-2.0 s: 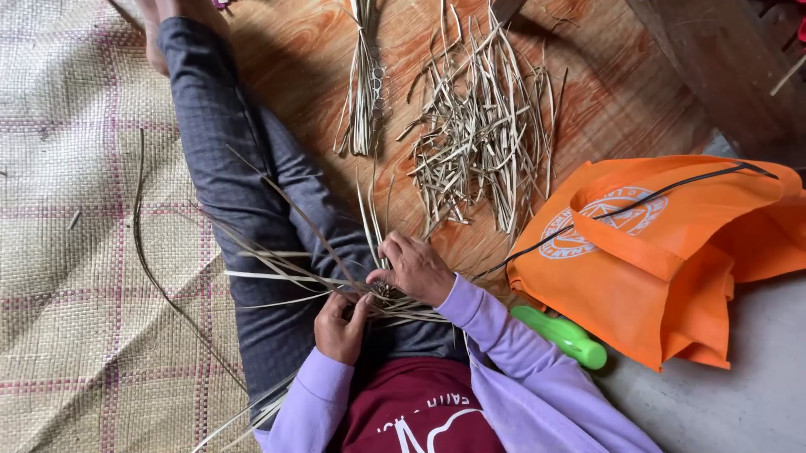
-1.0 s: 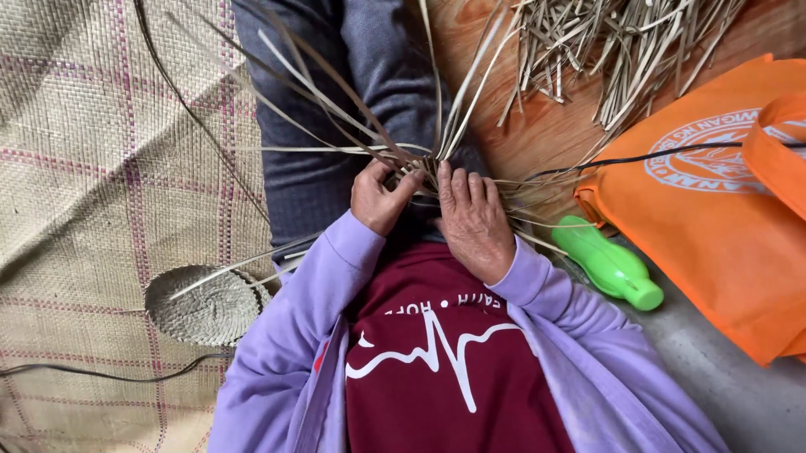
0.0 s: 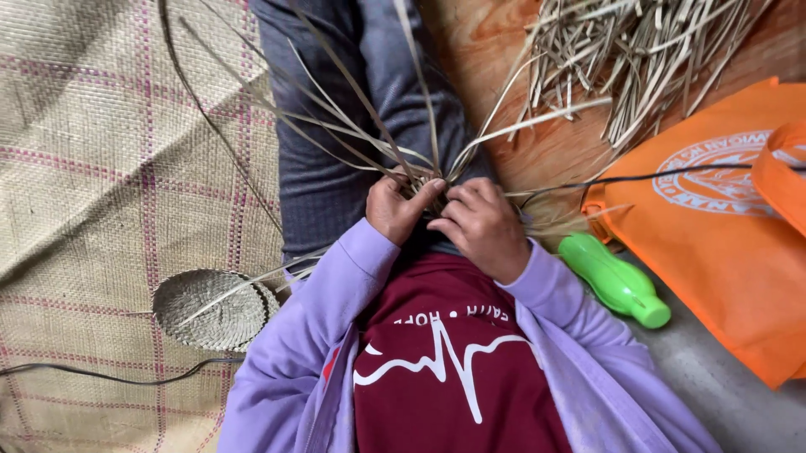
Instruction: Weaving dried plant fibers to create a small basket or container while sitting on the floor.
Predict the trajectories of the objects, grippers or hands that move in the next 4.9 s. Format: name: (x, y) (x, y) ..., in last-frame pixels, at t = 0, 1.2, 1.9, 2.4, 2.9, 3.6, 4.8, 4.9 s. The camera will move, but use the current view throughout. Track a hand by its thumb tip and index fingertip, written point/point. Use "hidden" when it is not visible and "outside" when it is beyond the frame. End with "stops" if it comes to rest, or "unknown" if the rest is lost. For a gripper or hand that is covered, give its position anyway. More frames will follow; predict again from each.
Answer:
partly woven fiber basket with loose strands: (431, 195) (440, 191) (431, 192) (414, 198) (413, 199) (423, 201) (423, 201) (428, 196)
long dried fiber strip: (208, 122) (208, 122) (208, 122) (208, 122) (208, 122) (193, 160) (98, 332) (227, 247)
left hand: (443, 188)/(430, 185) (434, 181)/(422, 188) (412, 186)/(413, 182) (404, 187)/(404, 186) (413, 185)/(412, 181) (250, 146)/(225, 155) (203, 223)/(213, 223) (114, 238)/(129, 239)
right hand: (428, 217)/(446, 215) (471, 213)/(474, 177) (675, 214)/(712, 135) (432, 187)/(424, 180) (423, 191)/(423, 186) (513, 181)/(518, 174) (446, 185)/(448, 185) (449, 172)/(451, 172)

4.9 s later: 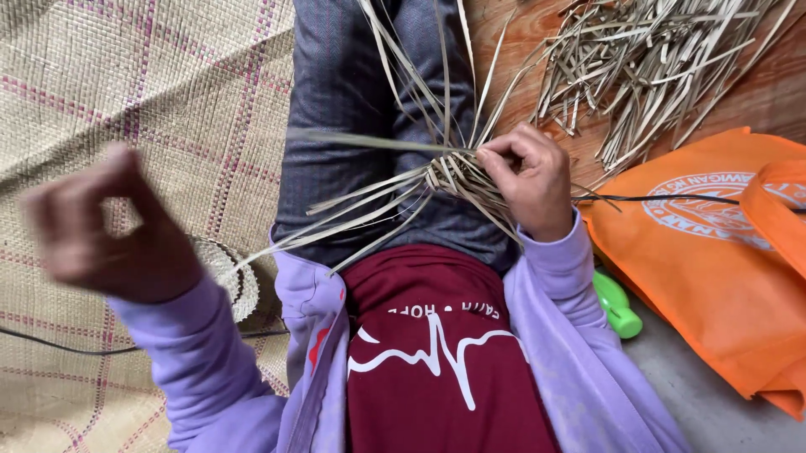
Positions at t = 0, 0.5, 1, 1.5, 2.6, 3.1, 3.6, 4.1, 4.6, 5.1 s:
partly woven fiber basket with loose strands: (453, 172) (446, 170) (443, 173) (443, 173) (432, 179) (443, 181) (446, 184) (434, 185) stops
long dried fiber strip: (378, 142) (337, 112) (354, 142) (443, 148) hidden hidden hidden hidden hidden hidden
left hand: (112, 150)/(130, 155) (429, 153)/(415, 160) (262, 120)/(247, 80) (424, 157)/(419, 158) (412, 172)/(407, 174) (417, 177)/(414, 173) (419, 174)/(416, 177) (420, 179)/(418, 178) (420, 178)/(422, 175) (421, 176)/(426, 178)
right hand: (478, 152)/(481, 152) (455, 153)/(453, 147) (455, 157)/(457, 159) (464, 155)/(459, 149) outside (464, 208)/(461, 194) (478, 193)/(472, 189) (433, 187)/(428, 187) (431, 166)/(426, 155) (430, 192)/(428, 183)

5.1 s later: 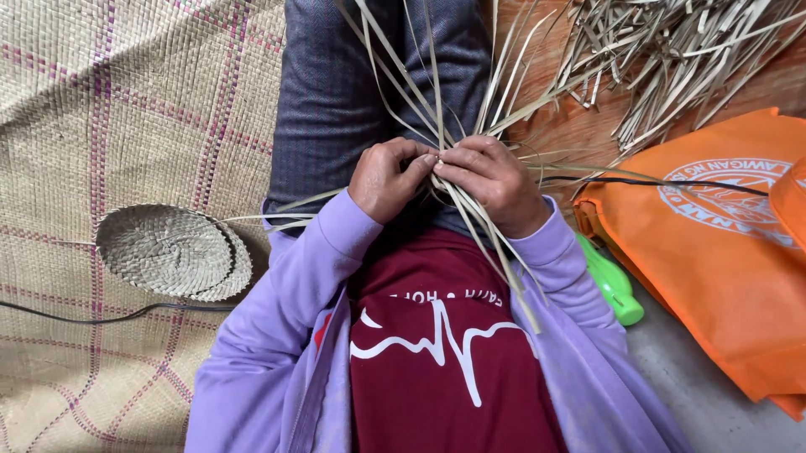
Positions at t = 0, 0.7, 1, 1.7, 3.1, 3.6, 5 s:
partly woven fiber basket with loose strands: (443, 170) (445, 172) (450, 171) (461, 176) (457, 158) stops
left hand: (429, 160)/(434, 162) (427, 162)/(430, 165) (437, 159)/(434, 168) (447, 164)/(447, 165) (447, 156)/(448, 146) (447, 156)/(440, 157) (453, 152)/(445, 157)
right hand: (439, 180)/(436, 169) (445, 177)/(447, 170) (457, 187)/(447, 180) (459, 151)/(475, 151) (456, 156)/(455, 153) (463, 146)/(470, 145) (445, 182)/(455, 176)

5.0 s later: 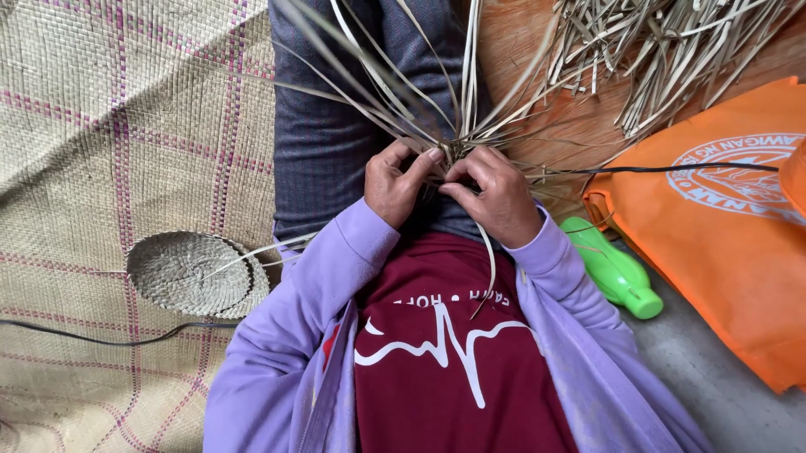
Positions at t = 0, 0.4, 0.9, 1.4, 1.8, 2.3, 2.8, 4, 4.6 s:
partly woven fiber basket with loose strands: (450, 159) (447, 156) (457, 160) (457, 158) (442, 166) (440, 154) (444, 162) (446, 152) (415, 143)
left hand: (445, 154)/(438, 160) (438, 155)/(434, 155) (445, 155)/(434, 163) (449, 156)/(440, 154) (437, 146)/(431, 165) (428, 143)/(422, 157) (429, 152)/(421, 162) (422, 229)/(421, 234) (359, 120)/(250, 110)
right hand: (440, 184)/(449, 177) (441, 170)/(456, 153) (482, 177)/(476, 180) (463, 133)/(470, 109) (438, 198)/(450, 129) (522, 154)/(503, 132) (536, 226)/(608, 108) (432, 166)/(471, 130) (422, 158)/(433, 133)

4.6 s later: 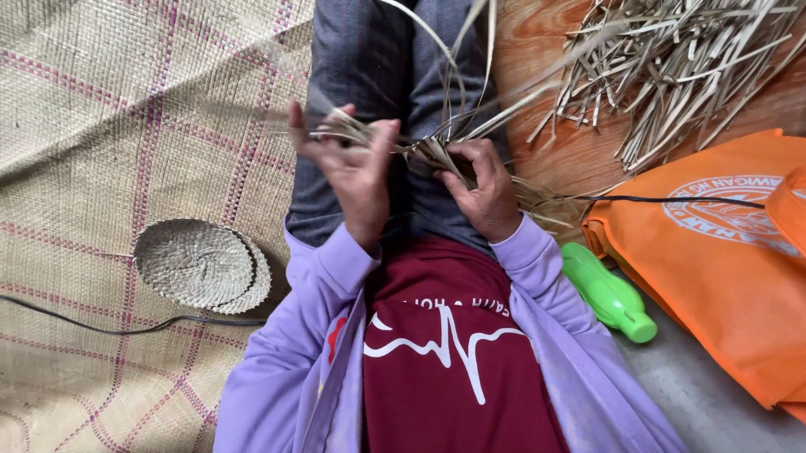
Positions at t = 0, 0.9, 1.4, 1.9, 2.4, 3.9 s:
partly woven fiber basket with loose strands: (432, 154) (441, 172) (437, 180) (445, 176) (456, 190) (469, 204)
left hand: (384, 127)/(287, 109) (396, 204)/(378, 169) (408, 178)/(409, 175) (418, 176)/(416, 174) (431, 174)/(415, 180) (329, 126)/(346, 135)
right hand: (436, 169)/(449, 146) (433, 213)/(457, 148) (435, 207)/(453, 170) (436, 195)/(452, 167) (539, 137)/(552, 84) (539, 1)/outside

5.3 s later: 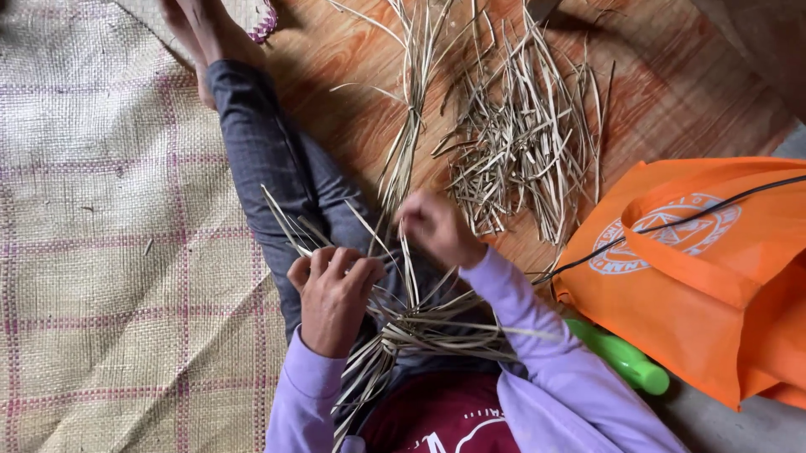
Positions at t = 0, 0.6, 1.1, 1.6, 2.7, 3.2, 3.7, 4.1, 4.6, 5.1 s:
tied bundle of dried fiber strips: (409, 126) (389, 100) (374, 94) stops
long dried fiber strip: hidden (330, 223) (152, 313) (280, 179) (254, 193) (299, 244) (313, 321) (402, 214) (281, 270) (263, 355)
left hand: (385, 272)/(379, 270) (331, 377)/(344, 372) (320, 395)/(321, 372) (332, 342)/(327, 343) (271, 401)/(245, 365) (363, 331)/(362, 320) (235, 321)/(236, 328) (31, 418)/(45, 421) (205, 326)/(168, 338) (341, 293)/(339, 299)
right hand: (401, 226)/(401, 222) (389, 164)/(393, 169) (430, 105)/(423, 82) (345, 328)/(325, 317) (436, 128)/(429, 111) (367, 335)/(373, 324) (381, 325)/(390, 319) (438, 190)/(445, 194) (387, 239)/(383, 240) (353, 286)/(348, 281)

